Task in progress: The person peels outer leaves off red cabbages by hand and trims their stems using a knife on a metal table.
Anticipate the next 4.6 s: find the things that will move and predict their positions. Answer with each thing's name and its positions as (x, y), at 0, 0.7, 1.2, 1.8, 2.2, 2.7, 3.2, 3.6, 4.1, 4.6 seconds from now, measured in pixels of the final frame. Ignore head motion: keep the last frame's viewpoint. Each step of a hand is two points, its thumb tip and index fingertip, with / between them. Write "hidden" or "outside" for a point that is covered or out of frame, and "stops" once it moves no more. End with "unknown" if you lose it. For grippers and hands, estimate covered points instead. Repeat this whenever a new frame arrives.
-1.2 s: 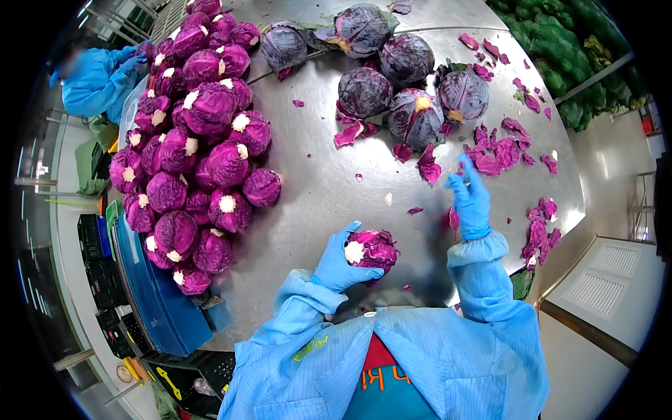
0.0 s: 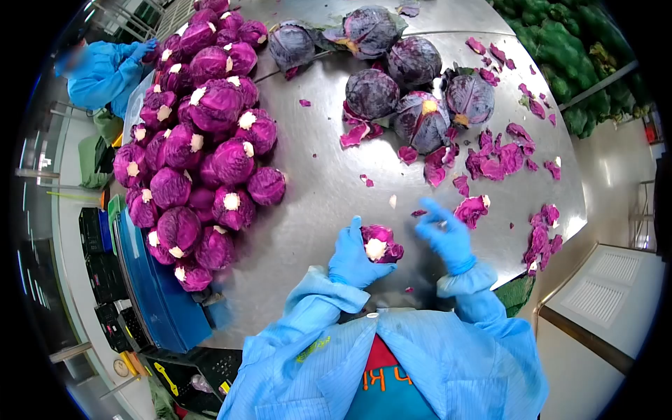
small peeled red cabbage: (379, 245) (383, 241) (384, 243) (377, 241) (349, 250) (334, 249) (335, 246) (334, 247) (373, 243) (391, 250)
curved knife: hidden (413, 245) (395, 233) (487, 210) (429, 221) (359, 232) (357, 226) (377, 229) (401, 232) (422, 235)
large purple cabbage leaf with white base: (471, 210) (471, 210) (471, 210) (471, 210) (471, 210) (471, 210) (471, 210) (467, 200) (528, 262) (531, 260)
narrow purple leaf scrap: hidden hidden hidden hidden hidden hidden hidden hidden (503, 222) (489, 210)
left hand: (392, 266)/(354, 219) (396, 263)/(358, 216) (398, 262)/(362, 219) (391, 262)/(353, 217) (358, 272)/(347, 268) (321, 253)/(344, 253) (317, 249)/(340, 234) (312, 271)/(341, 220) (374, 271)/(358, 216) (396, 269)/(374, 220)
right hand: (419, 229)/(424, 204) (396, 252)/(405, 244) (394, 260)/(400, 236) (470, 200)/(476, 186) (370, 264)/(375, 236) (348, 241)/(350, 223) (359, 244)/(356, 227) (456, 196)/(458, 192) (505, 234)/(523, 223) (411, 256)/(422, 256)

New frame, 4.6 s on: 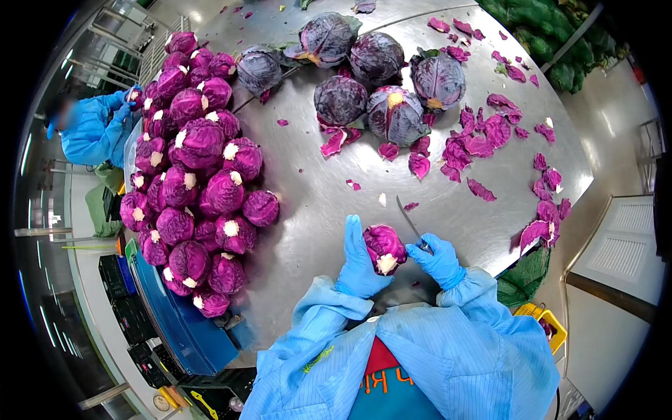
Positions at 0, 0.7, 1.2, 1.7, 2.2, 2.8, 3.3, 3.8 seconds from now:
small peeled red cabbage: (383, 249) (391, 225) (392, 231) (384, 233) (381, 244) (381, 241) (381, 236) (383, 235)
curved knife: (414, 228) (399, 236) (426, 192) (392, 239) (405, 229) (390, 241) (383, 230) (389, 226)
left hand: (393, 267)/(358, 223) (407, 247)/(367, 206) (407, 253)/(372, 209) (397, 254)/(361, 211) (396, 265)/(362, 223) (396, 262)/(360, 221) (396, 255)/(360, 220) (400, 254)/(360, 219)
right hand: (406, 251)/(419, 249) (407, 249)/(422, 248) (430, 191)/(427, 211) (401, 253)/(415, 251) (409, 234)/(411, 248) (402, 249)/(409, 260) (395, 237)/(408, 254) (399, 238)/(409, 240)

